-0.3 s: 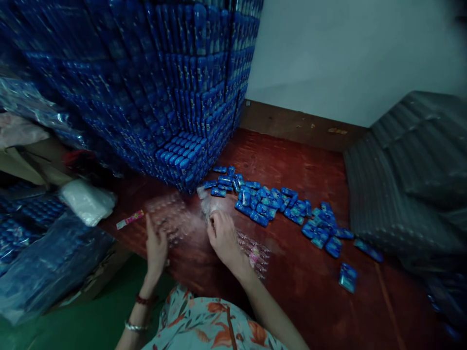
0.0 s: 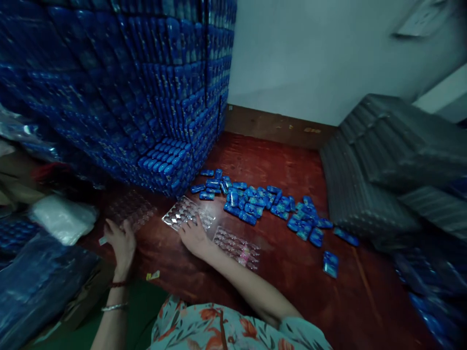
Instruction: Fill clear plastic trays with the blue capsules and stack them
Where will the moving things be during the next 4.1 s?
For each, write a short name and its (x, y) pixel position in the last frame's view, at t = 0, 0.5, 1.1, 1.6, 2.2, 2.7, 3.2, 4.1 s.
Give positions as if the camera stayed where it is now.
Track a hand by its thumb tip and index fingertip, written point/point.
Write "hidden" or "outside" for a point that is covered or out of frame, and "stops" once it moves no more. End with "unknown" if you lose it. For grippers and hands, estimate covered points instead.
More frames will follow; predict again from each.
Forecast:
clear plastic tray: (188, 217) (189, 218) (177, 224) stops
blue capsule: hidden hidden (233, 208) (221, 221) (227, 227) (230, 235) hidden hidden
blue capsule: hidden hidden (260, 221) (261, 232) (247, 238) (245, 237) (242, 236) (241, 237)
left hand: (128, 220)/(106, 217) (210, 228)/(214, 220) (229, 209)/(236, 205) (222, 226)/(220, 220) (225, 227)/(226, 219) (226, 239)/(229, 229) (227, 237)/(231, 236) (228, 237)/(235, 230)
right hand: (182, 231)/(180, 231) (252, 213)/(248, 203) (259, 222)/(257, 215) (260, 234)/(260, 224) (255, 244)/(245, 232) (255, 243)/(244, 231) (252, 242)/(240, 235) (245, 241)/(239, 230)

